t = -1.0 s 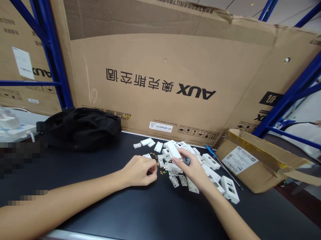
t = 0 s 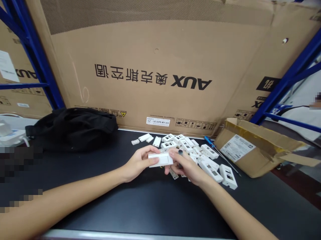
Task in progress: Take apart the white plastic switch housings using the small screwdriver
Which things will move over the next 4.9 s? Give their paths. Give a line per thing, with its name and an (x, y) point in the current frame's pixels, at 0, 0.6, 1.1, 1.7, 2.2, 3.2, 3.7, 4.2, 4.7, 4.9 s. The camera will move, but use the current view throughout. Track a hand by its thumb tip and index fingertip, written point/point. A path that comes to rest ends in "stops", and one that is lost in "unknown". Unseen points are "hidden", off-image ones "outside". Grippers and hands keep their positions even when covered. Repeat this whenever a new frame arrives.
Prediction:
small teal and black screwdriver: (180, 153) (174, 160) (168, 166) (163, 175) (161, 177) (168, 174) (159, 190) (210, 174) (225, 172) (220, 169)
white plastic switch housing: (160, 159) (156, 154) (156, 153) (155, 155) (156, 155) (132, 137) (134, 136) (141, 138) stops
small white rectangular switch insert: hidden hidden hidden hidden hidden (164, 164) (152, 180) (155, 175) stops
white plastic switch housing: (228, 176) (228, 176) (228, 176) (228, 176) (228, 176) (228, 176) (228, 176) (228, 176) (220, 169) (216, 166)
left hand: (160, 157)/(159, 153) (159, 159)/(157, 150) (157, 152)/(158, 148) (160, 157)/(160, 151) (158, 155)/(159, 149) (128, 127)/(131, 130) (136, 136)/(135, 133) (142, 146)/(145, 141) (143, 146)/(147, 143) (143, 146)/(148, 143)
right hand: (169, 150)/(169, 160) (168, 157)/(166, 152) (161, 160)/(161, 158) (158, 163)/(159, 162) (158, 164)/(156, 159) (162, 164)/(161, 161) (161, 190)/(158, 189) (209, 173)/(201, 165) (218, 169)/(219, 165) (214, 167)/(214, 162)

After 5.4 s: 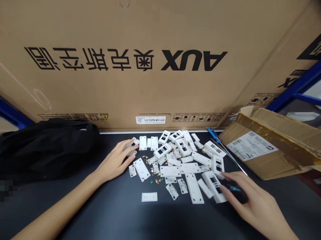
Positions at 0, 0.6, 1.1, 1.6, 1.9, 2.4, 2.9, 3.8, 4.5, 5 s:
small teal and black screwdriver: (232, 189) (223, 150) (213, 147) (214, 145) (208, 145) (214, 146) (215, 147) (222, 148) (222, 147) (226, 148)
left hand: (133, 157)/(139, 147) (132, 155)/(134, 149) (129, 152)/(132, 147) (127, 149)/(130, 145) (130, 151)/(134, 147) (128, 150)/(131, 146) (121, 148)/(119, 150) (119, 149)/(126, 137) (119, 142)/(125, 125) (119, 138)/(120, 122)
right hand: (223, 186)/(222, 175) (219, 148)/(219, 148) (208, 146)/(209, 142) (212, 146)/(211, 144) (209, 147)/(205, 143) (212, 146)/(210, 144) (211, 146)/(210, 144) (214, 144)/(222, 154) (213, 143)/(221, 153) (217, 143)/(225, 153)

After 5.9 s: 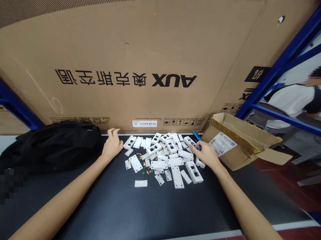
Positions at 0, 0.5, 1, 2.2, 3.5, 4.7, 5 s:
small teal and black screwdriver: (198, 147) (197, 147) (203, 148) (196, 150) (193, 147) stops
left hand: (120, 140)/(119, 130) (125, 139)/(122, 143) (120, 133)/(117, 140) (113, 138)/(110, 139) (123, 136)/(124, 133) (133, 144)/(132, 140) (132, 144)/(130, 139)
right hand: (191, 144)/(197, 149) (193, 146)/(192, 143) (198, 147)/(198, 150) (191, 149)/(191, 147) (186, 143)/(185, 137) (190, 150)/(191, 146) (190, 150)/(193, 146)

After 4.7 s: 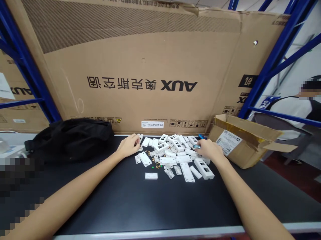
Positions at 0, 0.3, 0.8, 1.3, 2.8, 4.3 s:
small teal and black screwdriver: (198, 147) (199, 146) (198, 146) (198, 145) (202, 143) (206, 138)
white plastic switch housing: (139, 139) (139, 139) (138, 136) (145, 140) (136, 135) (133, 137)
left hand: (141, 143)/(140, 139) (140, 142)/(139, 139) (138, 143)/(137, 139) (139, 143)/(138, 139) (136, 144)/(136, 140) (135, 140)/(133, 136)
right hand: (197, 149)/(198, 146) (197, 148)/(200, 146) (196, 148)/(199, 147) (196, 147)/(200, 147) (197, 144)/(202, 145) (199, 135)/(203, 138)

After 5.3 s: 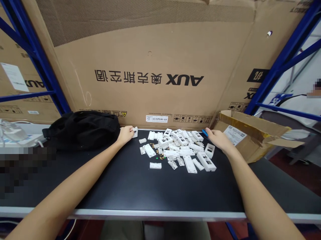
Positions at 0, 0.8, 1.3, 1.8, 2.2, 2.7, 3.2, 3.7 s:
small teal and black screwdriver: hidden hidden (210, 140) (209, 143) (209, 147) (213, 145) (212, 151) (213, 150)
left hand: (136, 131)/(134, 128) (129, 126)/(129, 126) (128, 128)/(130, 123) (126, 122)/(130, 123) (127, 123)/(131, 124) (126, 123)/(130, 124) (126, 122)/(130, 124) (128, 125)/(134, 130)
right hand: (206, 129)/(207, 136) (199, 142)/(207, 145) (201, 143)/(210, 144) (201, 146)/(207, 149) (204, 148)/(205, 154) (209, 149)/(208, 152) (210, 164)/(209, 162) (211, 162)/(206, 158)

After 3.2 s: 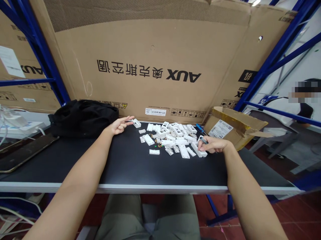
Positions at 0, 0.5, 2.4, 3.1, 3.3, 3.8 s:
small teal and black screwdriver: (204, 140) (204, 140) (218, 150) (218, 170) (216, 169) (212, 163)
left hand: (126, 114)/(130, 115) (128, 116)/(134, 121) (133, 120)/(131, 118) (156, 149)/(155, 146) (157, 155)/(158, 154) (153, 148)/(155, 149)
right hand: (201, 150)/(200, 149) (202, 149)/(198, 147) (217, 136)/(213, 137) (222, 162)/(221, 171) (217, 161)/(220, 169) (211, 158)/(213, 162)

